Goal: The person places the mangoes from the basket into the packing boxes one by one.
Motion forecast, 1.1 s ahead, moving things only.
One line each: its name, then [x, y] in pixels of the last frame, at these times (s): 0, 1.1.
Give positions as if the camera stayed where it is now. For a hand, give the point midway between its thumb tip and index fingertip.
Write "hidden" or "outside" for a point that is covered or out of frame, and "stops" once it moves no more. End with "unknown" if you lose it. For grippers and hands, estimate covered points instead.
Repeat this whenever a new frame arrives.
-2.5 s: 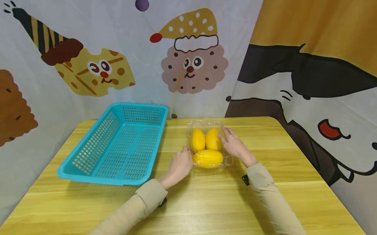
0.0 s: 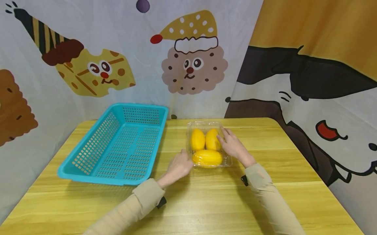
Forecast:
left hand: [189, 159] [190, 132]

